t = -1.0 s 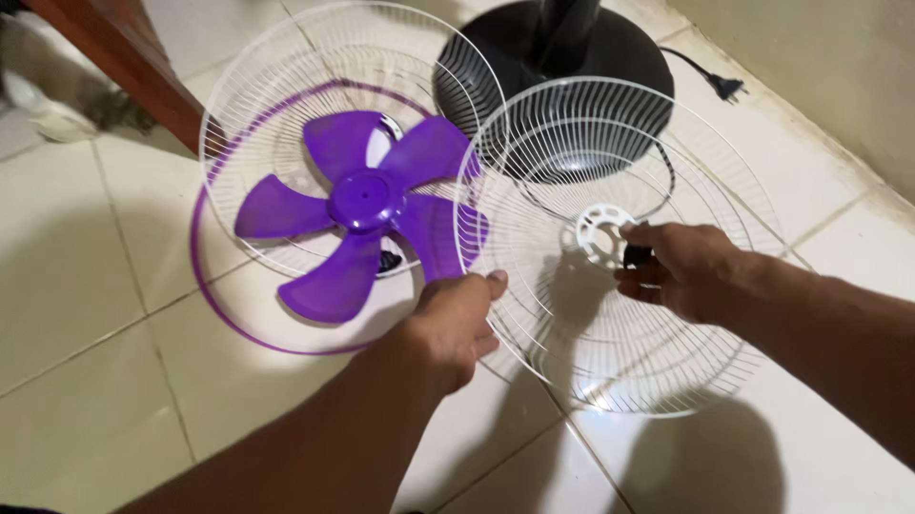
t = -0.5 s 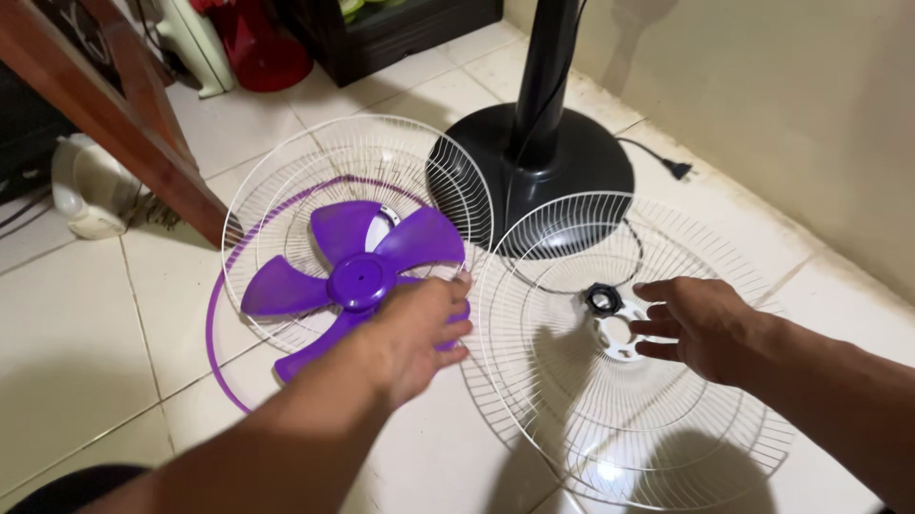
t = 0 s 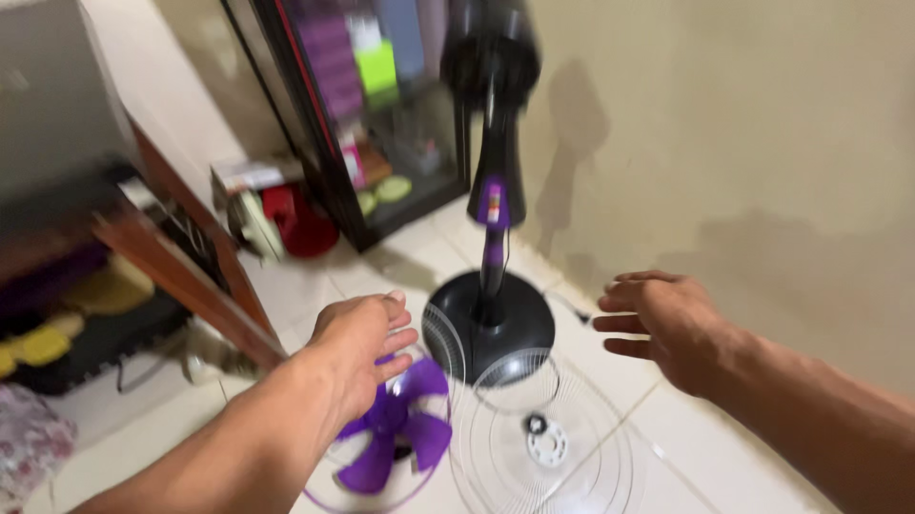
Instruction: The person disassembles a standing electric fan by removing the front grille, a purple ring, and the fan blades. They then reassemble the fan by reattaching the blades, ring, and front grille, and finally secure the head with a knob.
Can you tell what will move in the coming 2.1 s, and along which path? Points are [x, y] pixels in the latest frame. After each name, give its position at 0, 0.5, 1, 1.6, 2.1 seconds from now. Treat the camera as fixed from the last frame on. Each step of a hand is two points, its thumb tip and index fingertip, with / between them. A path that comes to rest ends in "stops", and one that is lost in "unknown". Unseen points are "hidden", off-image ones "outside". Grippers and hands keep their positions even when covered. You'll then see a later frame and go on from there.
left hand: [398, 301]/[399, 304] outside outside outside outside
right hand: [617, 292]/[612, 286] outside outside outside outside

